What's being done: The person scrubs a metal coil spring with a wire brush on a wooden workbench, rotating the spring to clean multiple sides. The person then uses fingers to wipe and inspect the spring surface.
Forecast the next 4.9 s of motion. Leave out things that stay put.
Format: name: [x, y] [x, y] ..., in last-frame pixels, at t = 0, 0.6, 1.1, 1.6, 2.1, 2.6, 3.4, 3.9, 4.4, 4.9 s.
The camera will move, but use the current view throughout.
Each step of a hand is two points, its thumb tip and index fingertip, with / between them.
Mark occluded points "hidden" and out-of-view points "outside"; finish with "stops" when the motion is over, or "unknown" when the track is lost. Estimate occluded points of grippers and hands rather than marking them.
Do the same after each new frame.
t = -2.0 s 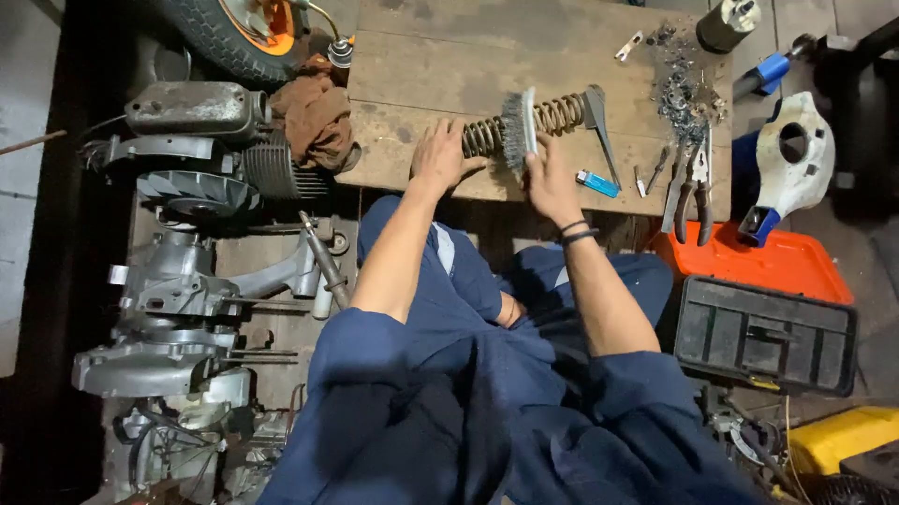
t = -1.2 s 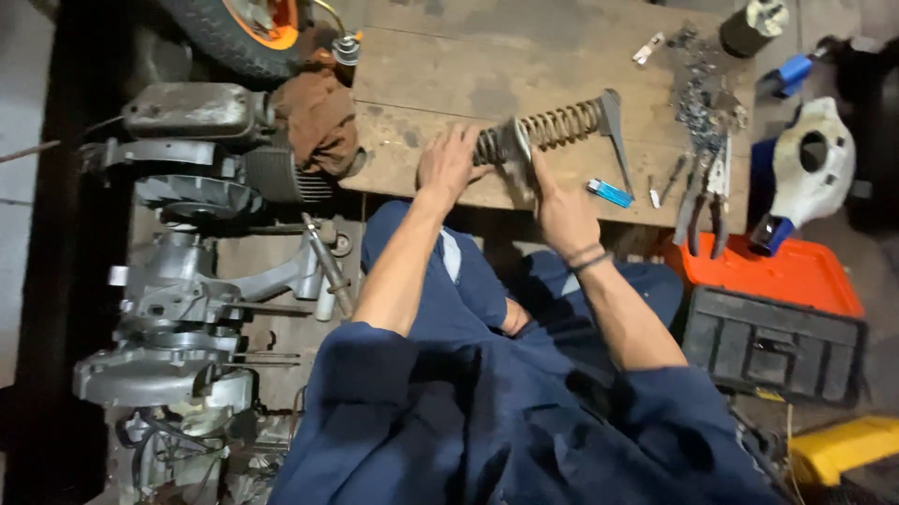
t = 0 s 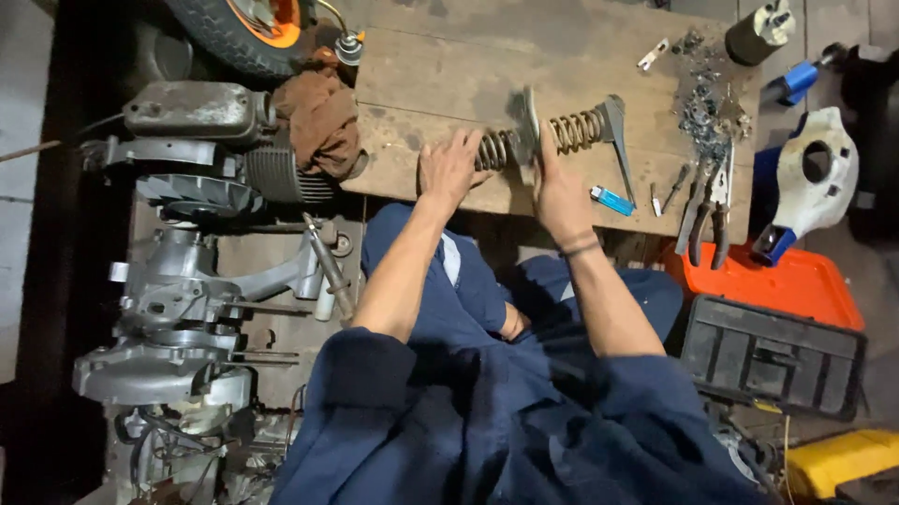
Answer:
wire brush with red handle: [534, 144] [533, 125] [532, 169] [530, 184] [530, 196] [527, 201] [563, 193] [629, 164] [640, 150] [617, 180]
right hand: [541, 169]/[543, 121] [520, 152]/[530, 105] [533, 183]/[536, 141] [533, 206]/[538, 164] [535, 215]/[538, 181] [534, 218]/[535, 179] [565, 208]/[576, 172] [634, 179]/[633, 161] [648, 160]/[652, 140] [621, 182]/[634, 174]

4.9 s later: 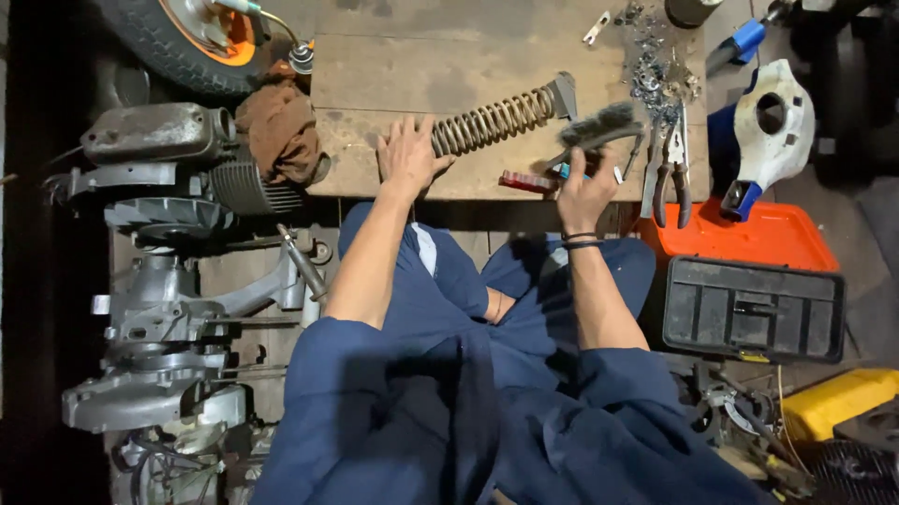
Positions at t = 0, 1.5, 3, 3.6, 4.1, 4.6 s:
wire brush with red handle: [576, 150] [596, 143] [574, 151] [574, 152] [568, 151] [551, 133]
left hand: [454, 159]/[432, 128] [551, 182]/[548, 169] [659, 296]/[714, 296] unknown
right hand: [580, 152]/[592, 143] [603, 140]/[606, 146] [577, 150]/[589, 164] [576, 156]/[585, 152] [568, 155]/[585, 148] [530, 155]/[560, 128]

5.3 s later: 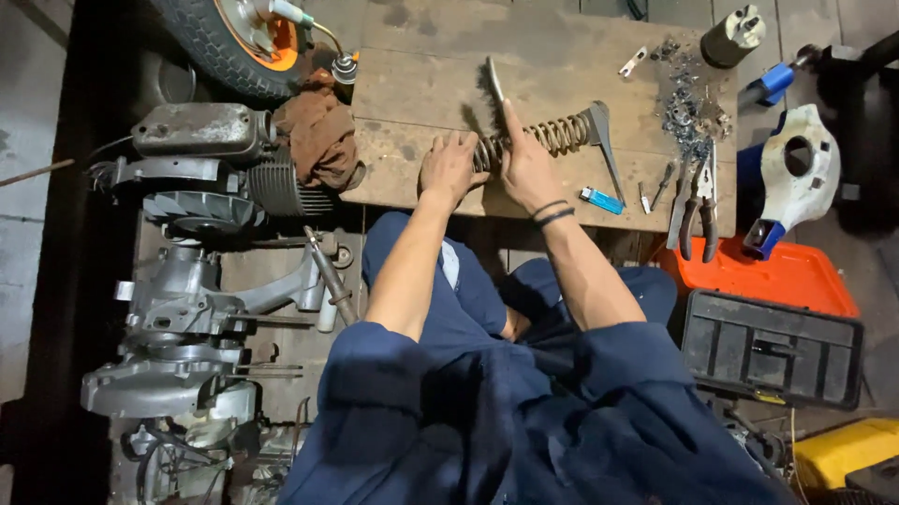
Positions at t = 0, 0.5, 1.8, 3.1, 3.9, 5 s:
wire brush with red handle: [504, 115] [524, 194] [498, 113] [503, 126] [524, 187] [522, 189]
right hand: [506, 150]/[504, 104] [532, 226]/[526, 184] [504, 144]/[503, 96] [503, 155]/[502, 111] [531, 204]/[527, 170] [531, 212]/[529, 176]

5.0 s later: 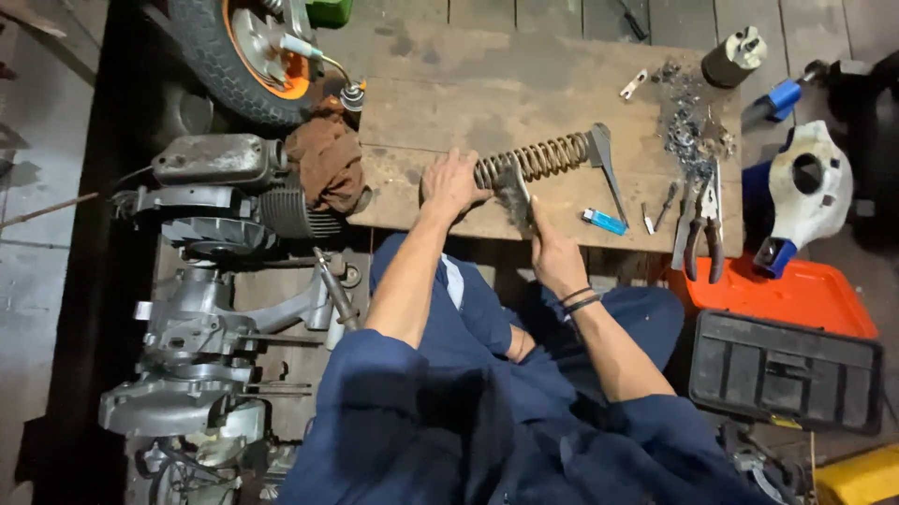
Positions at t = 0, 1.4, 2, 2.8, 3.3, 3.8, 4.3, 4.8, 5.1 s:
wire brush with red handle: [523, 206] [507, 125] [532, 182] [511, 198] [512, 200] [511, 199] [510, 188] [502, 163] [516, 154]
right hand: [532, 229]/[530, 193] [508, 171]/[509, 119] [533, 210]/[540, 175] [525, 220]/[519, 179] [525, 221]/[519, 184] [525, 223]/[520, 187] [518, 215]/[516, 179] [508, 194]/[505, 157] [518, 183]/[518, 151]

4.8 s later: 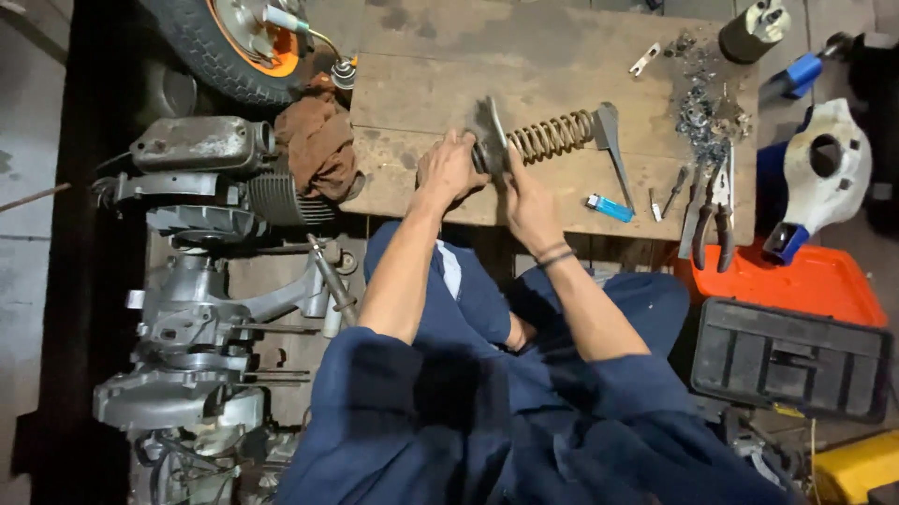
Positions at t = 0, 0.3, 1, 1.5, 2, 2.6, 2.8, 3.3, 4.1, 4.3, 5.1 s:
wire brush with red handle: [501, 151] [516, 142] [488, 112] [497, 108] [510, 127] [579, 191] [576, 210] [555, 218] [533, 228] [531, 244] [539, 251]
left hand: [488, 178]/[468, 150] [486, 176]/[467, 148] [490, 175]/[469, 141] [488, 174]/[467, 147] [490, 176]/[467, 144] [488, 181]/[467, 143] [487, 181]/[466, 134] [466, 169]/[458, 136] [502, 176]/[497, 148] [521, 229]/[520, 213] [514, 238]/[509, 235]
right hand: [507, 185]/[505, 146] [518, 174]/[518, 139] [499, 146]/[495, 104] [500, 151]/[499, 111] [516, 167]/[518, 123] [564, 222]/[584, 197] [571, 229]/[580, 211] [547, 232]/[559, 213] [530, 253]/[542, 226] [535, 265]/[536, 239] [558, 272]/[564, 257]

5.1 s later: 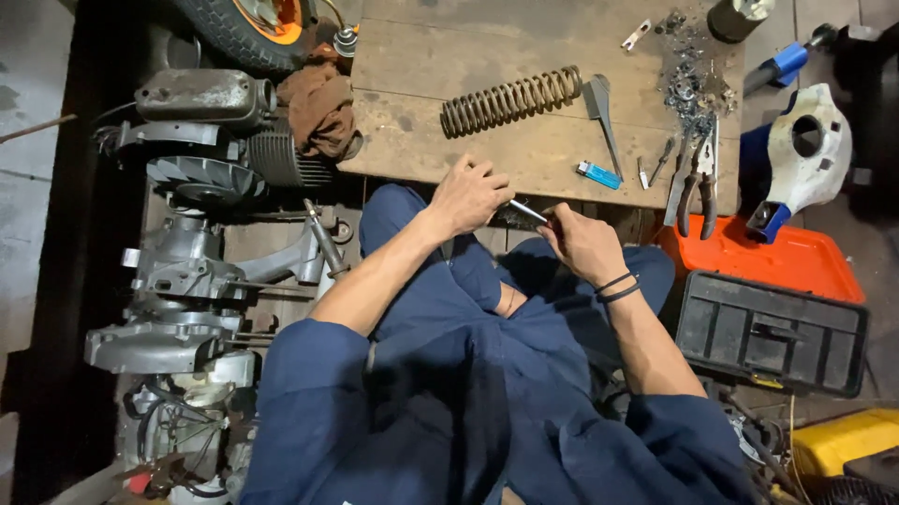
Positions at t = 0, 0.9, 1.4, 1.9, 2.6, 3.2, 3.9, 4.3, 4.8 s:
wire brush with red handle: [528, 212] [527, 209] [525, 208] [502, 197] [523, 169] [487, 86] [493, 91] [502, 115] [508, 128]
left hand: [505, 201]/[500, 197] [493, 201]/[485, 195] [496, 181]/[492, 186] [483, 172]/[481, 170] [473, 145]/[460, 108] [472, 147]/[461, 116] stops
right hand: [545, 231]/[552, 217] [544, 227]/[550, 217] [542, 228]/[548, 215] [522, 238]/[518, 208] [533, 204]/[535, 179] [498, 126]/[495, 96] [503, 134]/[498, 101] [514, 160]/[508, 131] [517, 166]/[511, 138]

